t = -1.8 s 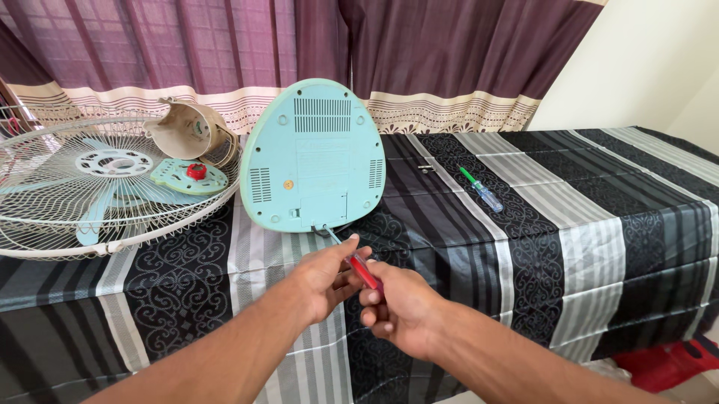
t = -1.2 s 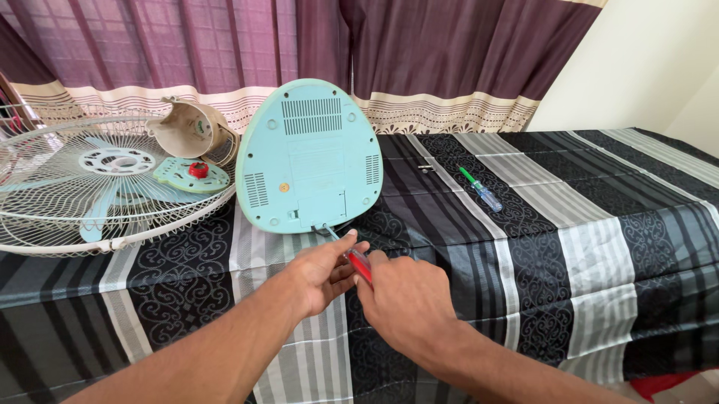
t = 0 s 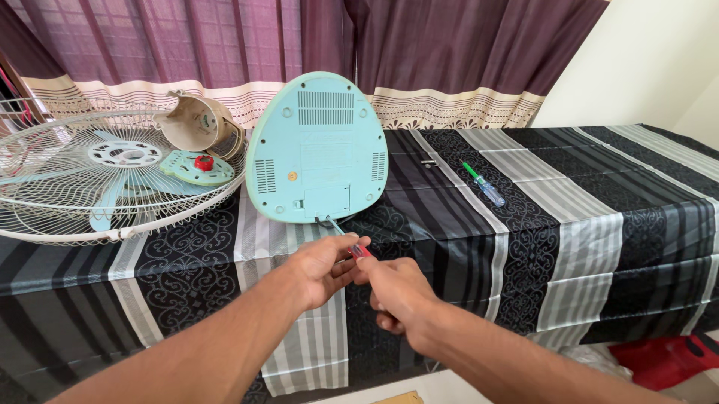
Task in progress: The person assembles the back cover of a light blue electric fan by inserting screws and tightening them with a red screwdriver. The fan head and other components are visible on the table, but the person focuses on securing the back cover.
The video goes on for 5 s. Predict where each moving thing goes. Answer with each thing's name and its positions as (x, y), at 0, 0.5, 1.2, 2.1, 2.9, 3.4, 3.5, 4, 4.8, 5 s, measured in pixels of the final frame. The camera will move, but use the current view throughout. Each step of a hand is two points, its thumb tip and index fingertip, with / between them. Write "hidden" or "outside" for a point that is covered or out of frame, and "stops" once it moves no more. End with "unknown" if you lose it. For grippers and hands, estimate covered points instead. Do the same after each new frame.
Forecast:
right hand: (365, 258)/(359, 285) (361, 263)/(380, 260) (371, 258)/(377, 278) (363, 271)/(384, 239) (367, 250)/(358, 270) (362, 267)/(390, 241) (363, 277)/(381, 223) (363, 268)/(384, 265) (360, 255)/(358, 279) (364, 251)/(358, 278)

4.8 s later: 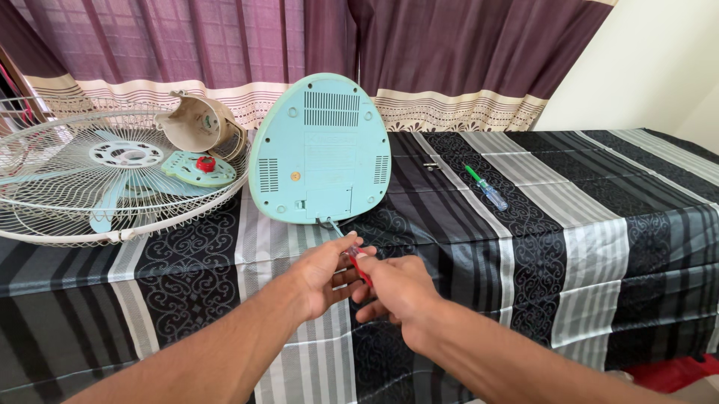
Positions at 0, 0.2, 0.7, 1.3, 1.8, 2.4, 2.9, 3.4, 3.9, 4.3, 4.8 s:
right hand: (362, 258)/(360, 282) (367, 254)/(360, 281) (366, 283)/(378, 252) (359, 282)/(387, 288) (359, 270)/(383, 279) (358, 268)/(364, 299) (354, 264)/(367, 296) (367, 246)/(350, 289) (359, 282)/(382, 293) (360, 260)/(360, 295) (368, 247)/(361, 282)

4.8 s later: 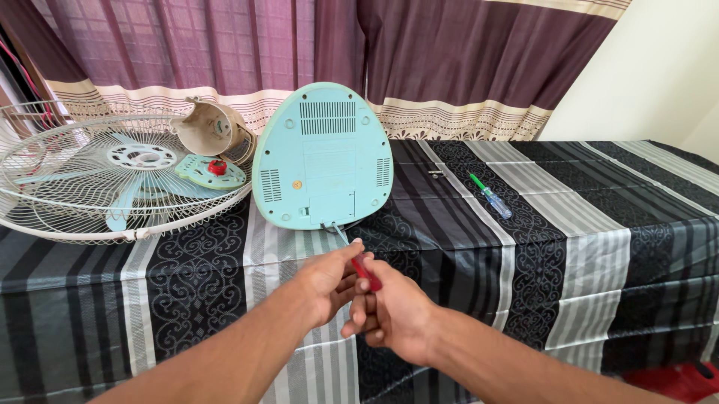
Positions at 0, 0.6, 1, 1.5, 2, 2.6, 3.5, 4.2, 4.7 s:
right hand: (372, 255)/(365, 290) (363, 277)/(373, 305) (379, 270)/(361, 297) (361, 288)/(382, 289) (371, 265)/(366, 303) (365, 285)/(387, 293) (367, 261)/(365, 295) (381, 252)/(376, 279) (368, 262)/(367, 301)

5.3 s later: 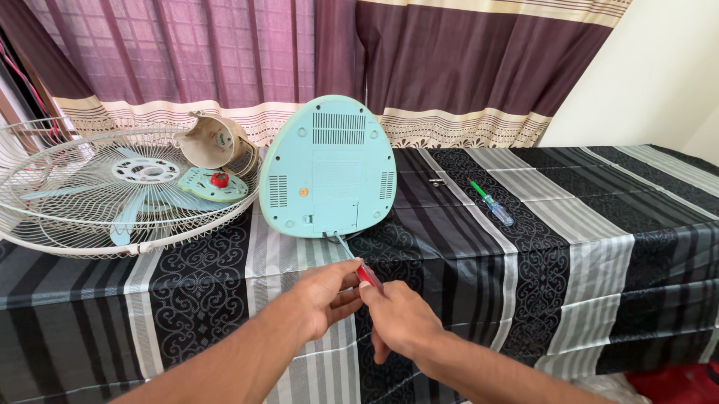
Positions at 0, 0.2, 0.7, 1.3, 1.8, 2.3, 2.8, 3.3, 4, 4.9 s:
red-handled screwdriver: (361, 269) (360, 267) (367, 261) (367, 260) (372, 252) (371, 250) (363, 243) (367, 239) (368, 246) (369, 251)
left hand: (358, 262)/(364, 273) (356, 260)/(362, 270) (366, 250)/(372, 264) (366, 250)/(371, 266) (373, 235)/(382, 253) (373, 237)/(378, 250) (364, 230)/(373, 245) (366, 226)/(374, 238) (362, 237)/(374, 247) (366, 239)/(376, 246)
right hand: (367, 283)/(370, 318) (369, 279)/(366, 308) (391, 262)/(386, 293) (377, 275)/(397, 292) (401, 246)/(387, 287) (385, 269)/(401, 253) (381, 238)/(391, 274) (382, 254)/(409, 245) (379, 249)/(398, 266) (384, 277)/(391, 243)

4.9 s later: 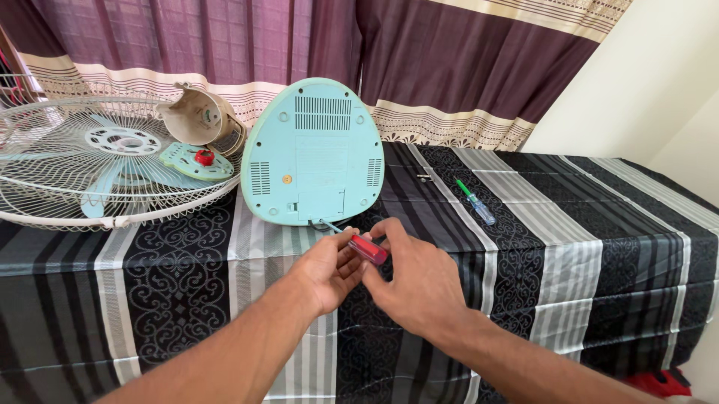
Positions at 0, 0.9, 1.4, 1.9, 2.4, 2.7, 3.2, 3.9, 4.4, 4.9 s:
right hand: (368, 268)/(376, 234) (370, 231)/(377, 258) (359, 250)/(374, 234) (369, 214)/(366, 266) (358, 253)/(383, 225) (360, 249)/(374, 234) (369, 218)/(368, 255) (365, 252)/(383, 224) (363, 236)/(374, 226) (384, 242)/(369, 264)

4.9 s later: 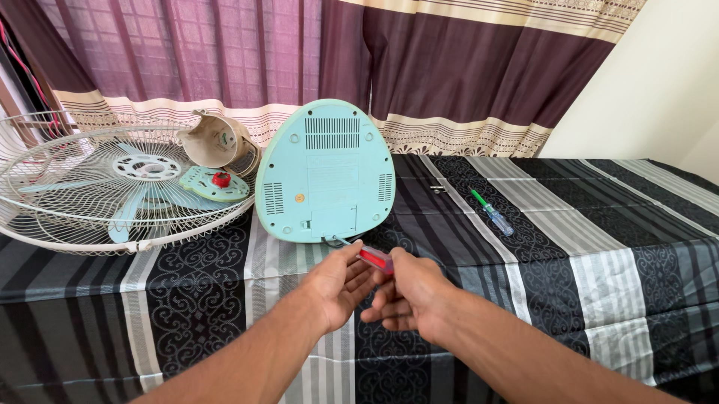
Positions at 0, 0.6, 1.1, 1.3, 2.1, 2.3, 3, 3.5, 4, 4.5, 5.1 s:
right hand: (397, 259)/(382, 282) (377, 279)/(381, 242) (385, 245)/(386, 283) (400, 260)/(386, 280) (380, 278)/(387, 253) (374, 266)/(392, 269) (392, 249)/(387, 285) (375, 285)/(378, 259) (378, 288)/(377, 261) (367, 256)/(384, 287) (374, 270)/(392, 237)

